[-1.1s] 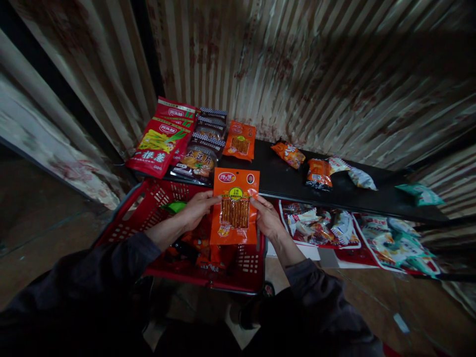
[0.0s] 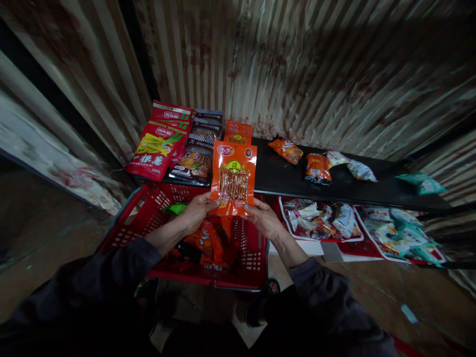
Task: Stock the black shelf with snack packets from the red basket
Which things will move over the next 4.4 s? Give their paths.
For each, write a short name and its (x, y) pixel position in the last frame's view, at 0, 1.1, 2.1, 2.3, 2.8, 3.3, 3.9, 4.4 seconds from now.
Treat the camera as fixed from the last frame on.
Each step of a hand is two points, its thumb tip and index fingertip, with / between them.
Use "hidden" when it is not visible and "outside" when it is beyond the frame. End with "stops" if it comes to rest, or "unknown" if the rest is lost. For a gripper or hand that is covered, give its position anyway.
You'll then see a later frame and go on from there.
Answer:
orange snack-stick packet: (234, 179) (242, 179) (226, 196) (226, 200) (232, 210) (237, 210) (227, 194) (234, 190)
left hand: (227, 202)/(227, 198) (224, 192)/(218, 178) (219, 186)/(217, 186) (217, 186)/(214, 185) (225, 195)/(224, 195) (232, 205)/(233, 203) (223, 192)/(222, 190) (229, 206)/(229, 193)
right hand: (244, 206)/(244, 200) (251, 205)/(252, 200) (218, 242)/(212, 220) (241, 216)/(239, 198) (253, 195)/(251, 191) (256, 193)/(255, 192) (245, 203)/(244, 200) (251, 198)/(252, 195)

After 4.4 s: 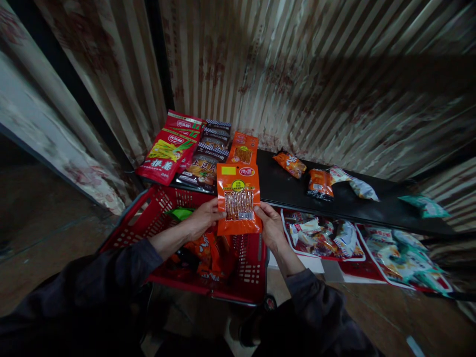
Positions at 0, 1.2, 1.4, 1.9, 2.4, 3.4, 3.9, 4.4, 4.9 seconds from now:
orange snack-stick packet: (239, 199) (234, 194) (234, 194) (234, 196) (238, 191) (246, 191) (227, 212) (230, 203) (243, 196)
left hand: (233, 214)/(234, 201) (226, 203)/(229, 194) (227, 204)/(228, 196) (230, 204)/(232, 196) (239, 210)/(241, 201) (239, 215)/(242, 208) (210, 177)/(208, 178) (214, 184)/(213, 188) (233, 216)/(228, 216)
right hand: (255, 208)/(255, 205) (244, 217)/(244, 204) (245, 216)/(245, 204) (249, 211)/(253, 196) (241, 217)/(245, 198) (261, 207)/(251, 204) (245, 217)/(240, 217) (244, 215)/(240, 213) (250, 215)/(248, 210)

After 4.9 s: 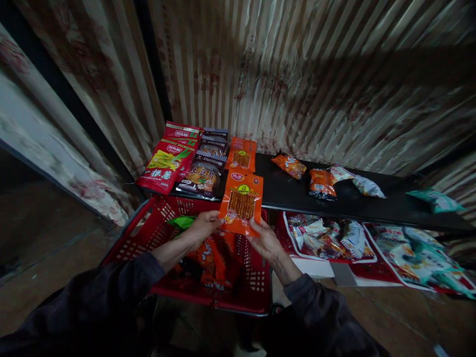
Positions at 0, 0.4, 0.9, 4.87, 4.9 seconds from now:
orange snack-stick packet: (242, 202) (241, 206) (249, 186) (243, 167) (243, 167)
left hand: (232, 224)/(228, 224) (232, 226)/(227, 229) (236, 201)/(233, 193) (214, 266)/(214, 253) (216, 262)/(215, 251)
right hand: (250, 221)/(248, 216) (249, 226)/(246, 218) (255, 201)/(253, 197) unknown

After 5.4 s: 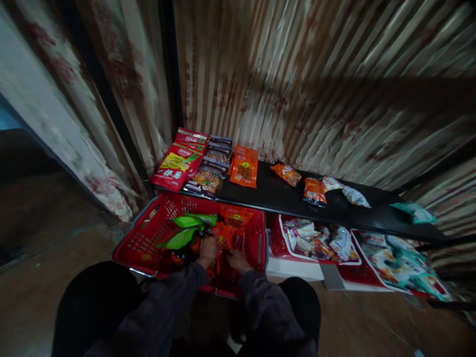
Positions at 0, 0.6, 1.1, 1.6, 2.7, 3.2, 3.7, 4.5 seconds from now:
orange snack-stick packet: (222, 241) (223, 232) (239, 238) (242, 233) (231, 229) (229, 223) (236, 220) (235, 213)
left hand: (222, 241)/(220, 241) (213, 224)/(215, 225) (231, 222)/(229, 206) (235, 229)/(232, 227) (219, 222)/(218, 219) (217, 216)/(215, 213) (223, 242)/(224, 230) (223, 239)/(221, 227)

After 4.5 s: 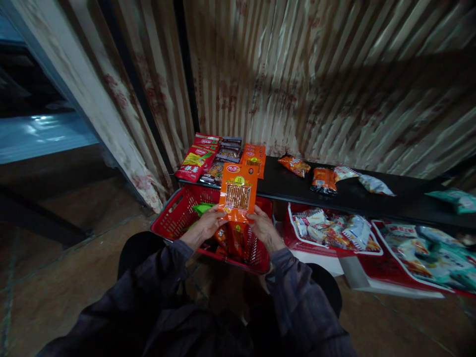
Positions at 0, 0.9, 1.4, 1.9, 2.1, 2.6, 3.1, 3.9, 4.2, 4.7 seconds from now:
orange snack-stick packet: (238, 193) (239, 192) (240, 191) (231, 193) (229, 198) (235, 211) (240, 215) (233, 203) (230, 196) (241, 192)
left hand: (229, 215)/(227, 206) (230, 212)/(230, 205) (239, 206)/(234, 192) (236, 198)/(235, 198) (229, 200)/(230, 201) (232, 213)/(235, 209) (234, 211)/(235, 209) (223, 188)/(224, 187) (220, 182)/(225, 182) (230, 209)/(234, 196)
right hand: (246, 216)/(247, 205) (248, 211)/(249, 204) (247, 208)/(246, 202) (231, 222)/(229, 210) (230, 220)/(231, 207) (255, 202)/(255, 198) (255, 203)/(256, 201) (248, 206)/(246, 205) (243, 212)/(242, 207) (250, 208)/(250, 203)

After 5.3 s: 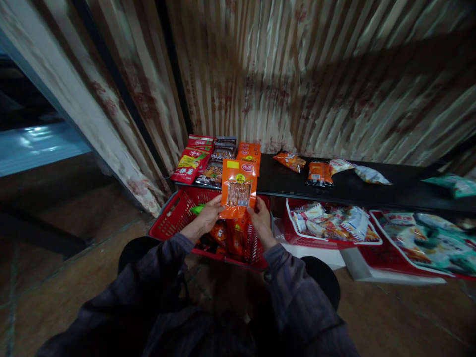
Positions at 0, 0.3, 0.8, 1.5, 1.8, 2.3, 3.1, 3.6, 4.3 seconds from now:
orange snack-stick packet: (239, 189) (243, 188) (249, 188) (241, 194) (240, 197) (244, 184) (246, 166) stops
left hand: (229, 209)/(231, 193) (236, 206)/(238, 193) (249, 220)/(255, 205) (232, 203)/(229, 203) (231, 203)/(228, 205) (236, 190)/(235, 186) (238, 173)/(243, 169) (237, 173)/(240, 171) (242, 176)/(243, 174)
right hand: (248, 207)/(251, 196) (247, 205)/(255, 192) (249, 201)/(242, 201) (249, 200)/(244, 204) (247, 203)/(243, 203) (254, 190)/(255, 187) (255, 171)/(254, 169) stops

